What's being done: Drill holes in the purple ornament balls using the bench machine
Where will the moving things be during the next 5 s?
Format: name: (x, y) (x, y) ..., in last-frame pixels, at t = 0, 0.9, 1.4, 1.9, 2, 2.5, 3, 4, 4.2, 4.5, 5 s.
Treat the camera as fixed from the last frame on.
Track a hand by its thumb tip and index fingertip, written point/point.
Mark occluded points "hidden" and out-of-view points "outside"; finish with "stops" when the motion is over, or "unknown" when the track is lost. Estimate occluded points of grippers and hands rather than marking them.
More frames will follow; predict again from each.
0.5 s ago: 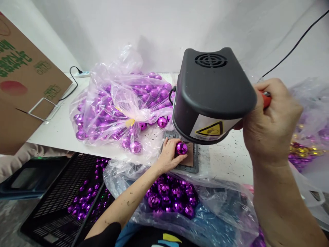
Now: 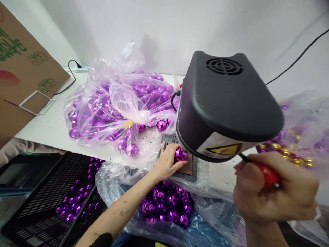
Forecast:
red-handled drill press lever: (265, 174) (231, 183) (291, 130) (283, 117) (282, 116) (282, 115) (284, 115) (275, 161) (254, 180) (238, 184) (216, 171)
purple ornament ball: (161, 126) (161, 126) (161, 126) (161, 126) (161, 124) (161, 140) (173, 151) (180, 155) stops
left hand: (185, 160)/(184, 150) (184, 160)/(183, 148) (183, 162)/(179, 148) (162, 153)/(167, 145) (159, 136)/(167, 130) (161, 141)/(164, 130) (178, 155)/(177, 145) (184, 161)/(183, 149) (183, 161)/(183, 150) (184, 161)/(183, 150) (185, 161)/(183, 147)
right hand: (241, 159)/(242, 155) (212, 172)/(212, 168) (268, 122)/(257, 119) (256, 101)/(250, 109) (255, 102)/(250, 109) (264, 97)/(250, 109) (269, 99)/(253, 111) (249, 147)/(250, 141) (228, 168)/(234, 165) (222, 173)/(223, 172) (210, 170)/(212, 168)

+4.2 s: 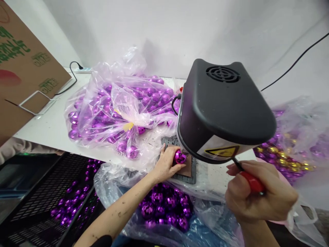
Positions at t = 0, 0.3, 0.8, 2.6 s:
red-handled drill press lever: (251, 182) (236, 186) (215, 174) hidden
left hand: (183, 163)/(183, 152) (183, 163)/(183, 152) (184, 164)/(182, 149) (130, 152)/(136, 144)
right hand: (227, 170)/(232, 167) (221, 175)/(222, 175) (209, 172)/(211, 170) unknown

